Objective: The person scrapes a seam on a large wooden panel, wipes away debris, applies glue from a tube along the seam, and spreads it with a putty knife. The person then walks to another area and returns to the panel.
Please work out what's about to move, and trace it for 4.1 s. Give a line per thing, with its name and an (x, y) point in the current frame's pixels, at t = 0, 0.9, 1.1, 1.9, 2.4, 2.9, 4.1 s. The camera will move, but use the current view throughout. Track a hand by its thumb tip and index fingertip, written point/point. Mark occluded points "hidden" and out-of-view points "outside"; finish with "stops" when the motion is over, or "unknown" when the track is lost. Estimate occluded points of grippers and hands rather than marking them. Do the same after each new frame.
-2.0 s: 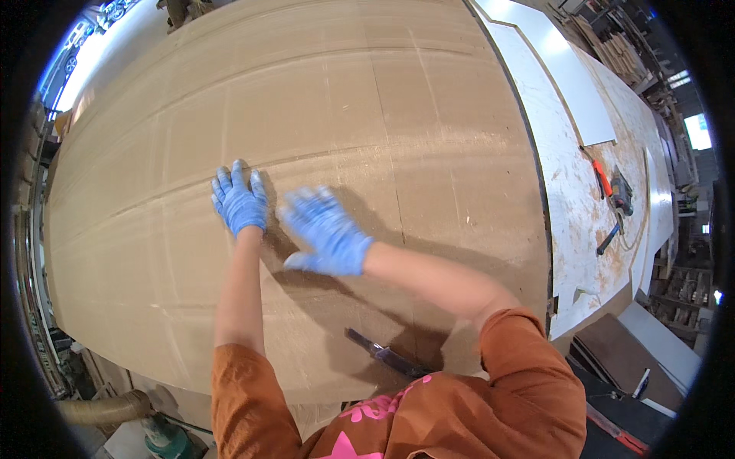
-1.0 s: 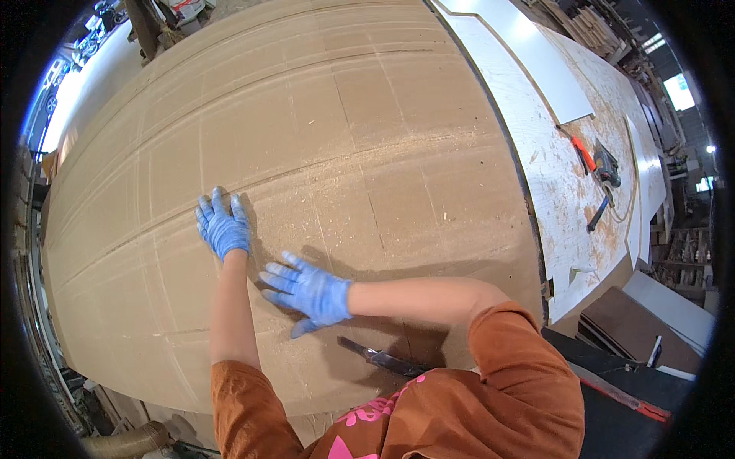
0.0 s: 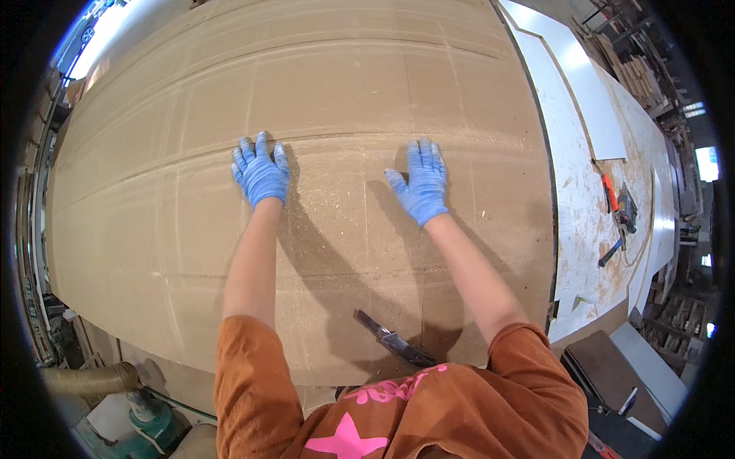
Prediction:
small white glue bottle: (580, 302) (580, 302) (580, 302) (561, 298) (497, 312) (483, 178) (421, 127)
left hand: (279, 147)/(261, 134) (325, 314)/(315, 295) (330, 324)/(319, 308) (453, 353)/(447, 331) (499, 300)/(497, 284) (384, 171)/(376, 156) (304, 135)/(285, 119)
right hand: (367, 189)/(388, 157) (511, 336)/(524, 327) (549, 320)/(564, 318) (558, 289)/(557, 275) (492, 303)/(486, 283) (485, 172)/(474, 164) (417, 132)/(424, 124)

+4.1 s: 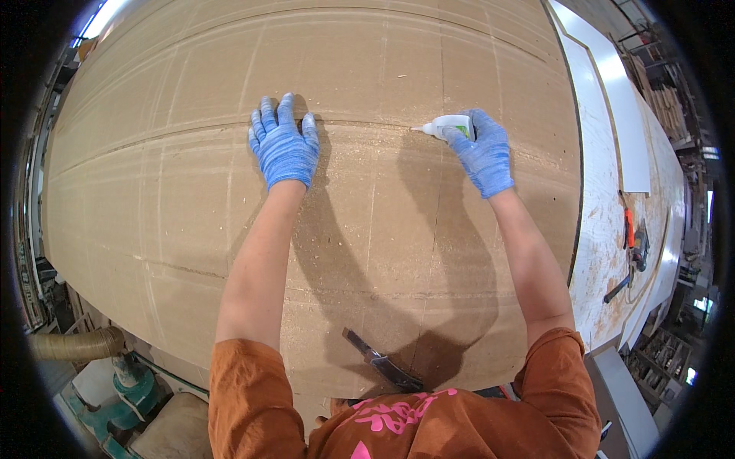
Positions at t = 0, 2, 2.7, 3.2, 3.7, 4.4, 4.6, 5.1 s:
small white glue bottle: (451, 127) (499, 138) (517, 144) (514, 144) (506, 144) (515, 145) (520, 146) (528, 150)
right hand: (445, 130)/(454, 122) (491, 137)/(499, 131) (509, 143)/(515, 138) (505, 144)/(513, 139) (498, 143)/(507, 139) (508, 144)/(515, 140) (511, 145)/(519, 143) (521, 148)/(528, 148)

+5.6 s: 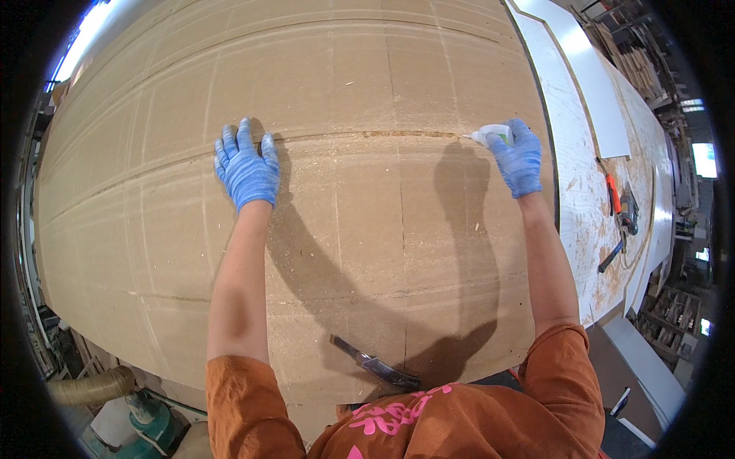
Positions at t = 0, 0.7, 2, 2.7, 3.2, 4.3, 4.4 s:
small white glue bottle: (494, 135) (503, 138) (514, 143) (520, 145) (527, 147) (537, 151) (538, 151)
right hand: (490, 136)/(498, 134) (499, 138)/(508, 135) (510, 139)/(518, 140) (519, 143)/(525, 142) (525, 145)/(531, 144) (535, 148)/(539, 148) (536, 148)/(540, 149)

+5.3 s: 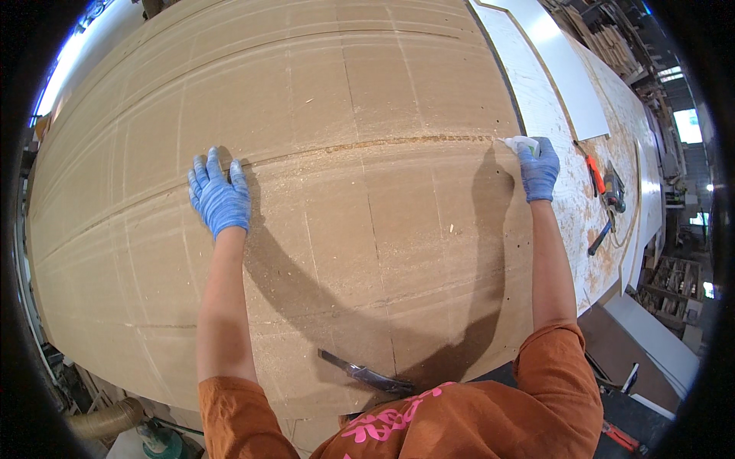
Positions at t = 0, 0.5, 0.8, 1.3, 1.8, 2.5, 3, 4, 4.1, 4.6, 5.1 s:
small white glue bottle: (523, 146) (519, 146) (509, 145) (496, 143) (447, 140) (397, 144) (380, 252) (317, 374) (317, 371) (331, 295) (351, 254)
gray utility knife: (366, 375) (366, 375) (366, 375) (366, 375) (366, 375) (366, 375) (366, 375) (362, 355) (365, 354) (459, 261) (447, 174)
right hand: (521, 143)/(526, 142) (515, 144)/(522, 143) (507, 143)/(514, 143) (494, 142)/(499, 142) (442, 143)/(451, 138) (395, 150)/(402, 141) (394, 263)/(381, 240) (377, 365)/(374, 341) (381, 360)/(377, 338) (450, 278)/(461, 253) (450, 201)/(459, 177)

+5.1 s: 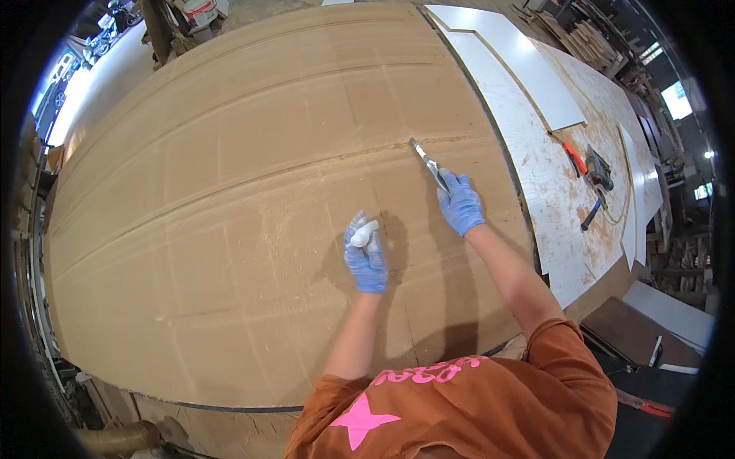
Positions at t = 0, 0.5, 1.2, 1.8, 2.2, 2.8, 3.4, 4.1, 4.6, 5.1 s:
gray utility knife: (433, 169) (429, 165) (435, 171) (448, 169) (469, 153) (464, 156) (481, 156) (402, 178) (417, 156) (410, 170)
left hand: (371, 232)/(372, 223) (370, 232)/(371, 223) (369, 228)/(366, 218) (366, 226)/(363, 218) stops
right hand: (441, 192)/(445, 172) (436, 188)/(440, 167) (440, 186)/(447, 171) (451, 184)/(458, 172) (465, 170)/(474, 160) (467, 172)/(475, 163) (478, 161)/(485, 156) (409, 193)/(417, 180) (421, 177)/(429, 167) (418, 184)/(425, 173)

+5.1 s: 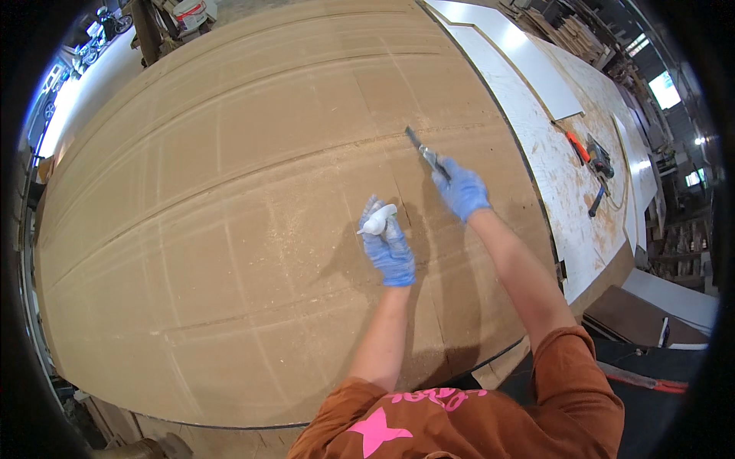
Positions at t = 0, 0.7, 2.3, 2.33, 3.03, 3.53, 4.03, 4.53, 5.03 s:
gray utility knife: (430, 156) (441, 143) (399, 166) (401, 163) (421, 139) (426, 150) (369, 163) (388, 146) (402, 149)
right hand: (436, 171)/(443, 160) (443, 158)/(452, 147) (407, 189)/(407, 164) (411, 183)/(412, 160) (423, 163)/(427, 144) (432, 170)/(438, 152) (384, 184)/(386, 162) (394, 171)/(399, 152) (409, 170)/(413, 148)

